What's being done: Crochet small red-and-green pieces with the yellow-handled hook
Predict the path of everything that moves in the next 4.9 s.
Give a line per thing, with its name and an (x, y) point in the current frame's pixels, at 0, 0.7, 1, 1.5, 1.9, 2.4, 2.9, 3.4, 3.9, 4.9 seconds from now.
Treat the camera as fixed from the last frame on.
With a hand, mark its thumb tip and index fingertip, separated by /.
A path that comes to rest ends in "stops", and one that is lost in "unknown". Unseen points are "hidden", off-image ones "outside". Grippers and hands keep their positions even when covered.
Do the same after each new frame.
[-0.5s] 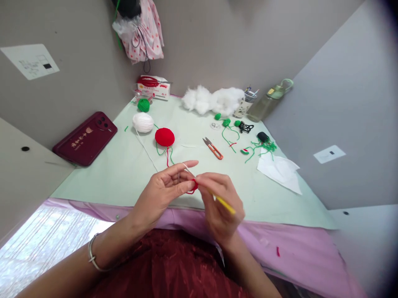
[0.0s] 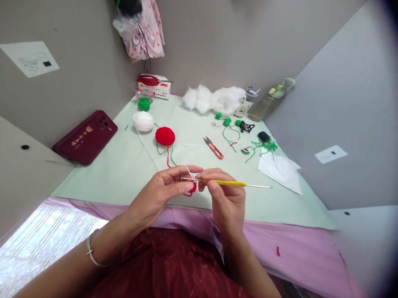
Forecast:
yellow-handled crochet hook: (228, 183) (234, 179) (243, 194) (236, 199) (238, 188) (236, 207) (218, 224) (234, 208) (233, 186) (224, 184)
left hand: (195, 182)/(200, 170) (194, 184)/(200, 169) (194, 184)/(199, 169) (192, 176)/(200, 164) (191, 170)/(202, 164) (191, 178)/(194, 166) (199, 181)/(197, 164) stops
right hand: (211, 180)/(205, 178) (221, 179)/(212, 181) (218, 189)/(208, 187) (211, 190)/(200, 187) (218, 185)/(209, 188) (209, 191)/(199, 188) (199, 195)/(191, 185) (206, 190)/(201, 185) (214, 182)/(207, 182) (205, 182)/(201, 181)

